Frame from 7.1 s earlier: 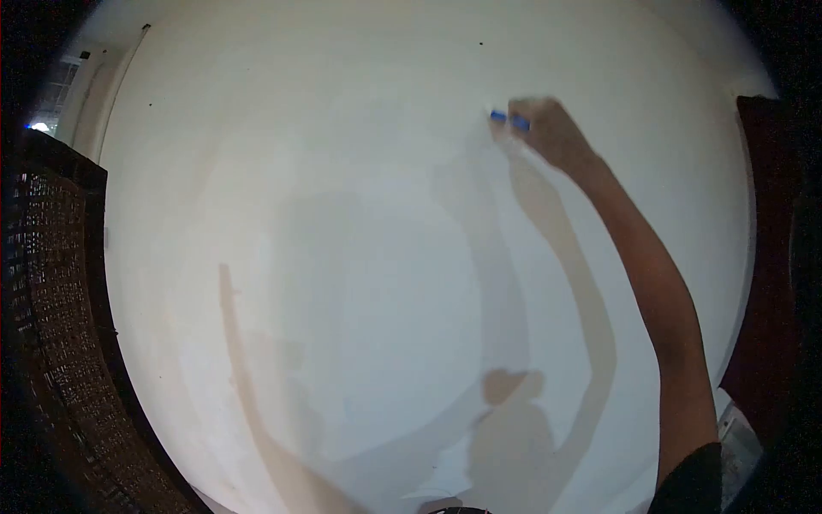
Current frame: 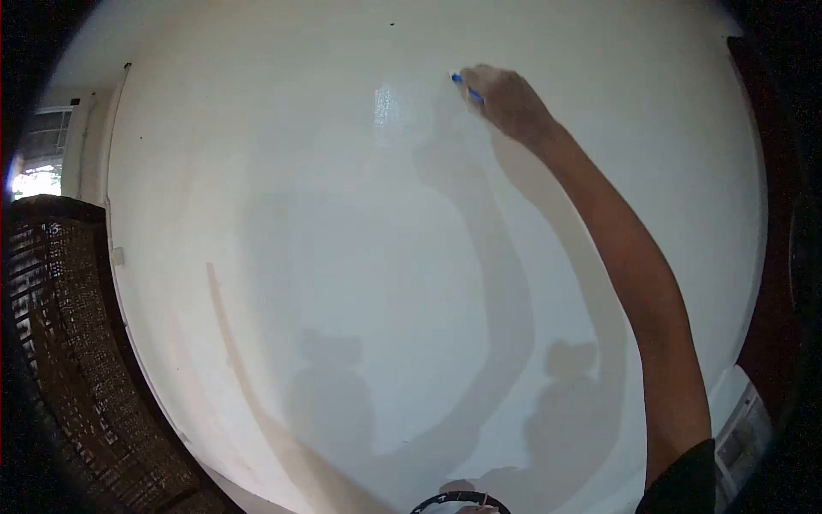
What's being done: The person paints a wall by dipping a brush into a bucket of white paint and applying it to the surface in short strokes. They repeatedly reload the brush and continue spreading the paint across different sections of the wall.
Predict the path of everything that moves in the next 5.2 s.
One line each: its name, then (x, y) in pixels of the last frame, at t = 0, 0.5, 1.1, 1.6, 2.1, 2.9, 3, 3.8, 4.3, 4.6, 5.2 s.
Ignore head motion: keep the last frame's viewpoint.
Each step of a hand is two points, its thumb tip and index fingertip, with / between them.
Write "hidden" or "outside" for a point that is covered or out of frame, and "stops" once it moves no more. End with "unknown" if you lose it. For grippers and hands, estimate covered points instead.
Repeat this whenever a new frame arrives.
black paint bucket with red handle: hidden hidden (434, 481) (415, 479) hidden hidden hidden hidden outside outside outside
blue-handled paintbrush: (462, 85) (430, 120) (357, 117) (361, 111) (418, 116) (558, 110) (562, 101) (577, 139) (564, 494) outside outside
right hand: (468, 87)/(474, 81) (439, 114)/(451, 109) (369, 119)/(381, 111) (369, 118)/(381, 109) (431, 121)/(443, 113) (569, 117)/(578, 112) (568, 113)/(577, 108) (579, 163)/(579, 156) (577, 491)/(583, 492) outside outside

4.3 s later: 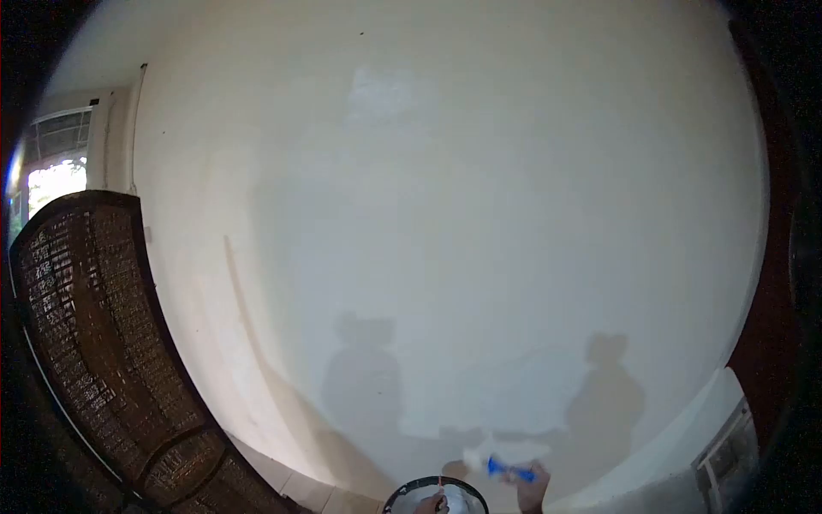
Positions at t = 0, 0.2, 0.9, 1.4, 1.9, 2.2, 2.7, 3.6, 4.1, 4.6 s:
black paint bucket with red handle: (435, 501) outside outside outside outside outside outside outside outside outside
blue-handled paintbrush: (500, 468) outside outside outside outside outside outside outside outside outside
left hand: (441, 493)/(440, 506) (423, 509)/outside outside outside outside outside outside outside outside outside
right hand: (513, 468)/(519, 470) outside outside outside outside outside outside outside outside outside

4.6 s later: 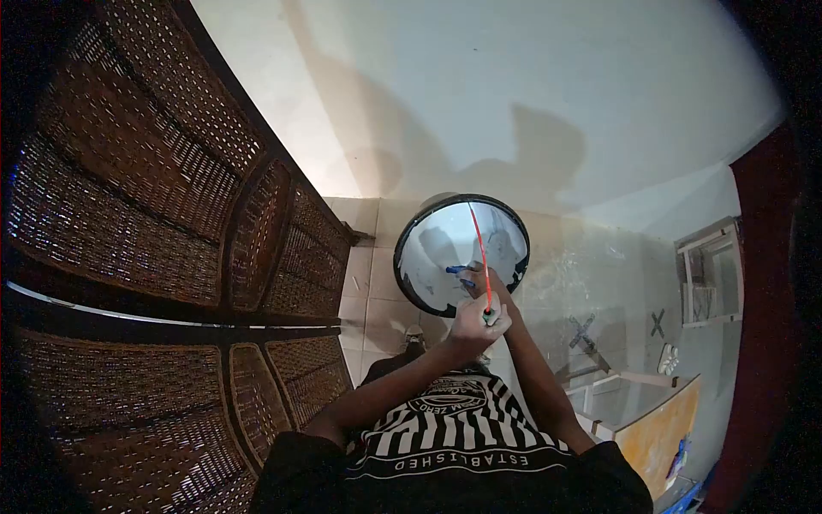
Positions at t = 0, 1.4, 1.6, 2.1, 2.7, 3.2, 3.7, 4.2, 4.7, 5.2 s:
black paint bucket with red handle: (461, 254) (456, 267) (458, 268) (461, 278) (457, 278) (467, 276) (458, 279) (444, 278) (453, 271) (482, 254)
blue-handled paintbrush: (460, 269) (470, 292) (467, 299) (456, 308) (471, 282) (481, 296) (467, 308) (453, 307) hidden hidden
left hand: (510, 312)/(490, 317) (504, 323)/(489, 324) (506, 327)/(491, 326) (508, 334)/(491, 334) (504, 328)/(486, 327) (505, 332)/(490, 329) (502, 336)/(493, 329) (495, 316)/(482, 316) (504, 298)/(489, 305) (529, 276)/(519, 285)
right hand: (461, 280)/(462, 279) (480, 293)/(483, 294) (475, 299)/(481, 300) (474, 288)/(476, 293) (472, 287)/(480, 284) (486, 290)/(490, 296) (471, 306)/(473, 302) (459, 310)/(464, 305) (480, 298)/(481, 290) (501, 285)/(502, 275)

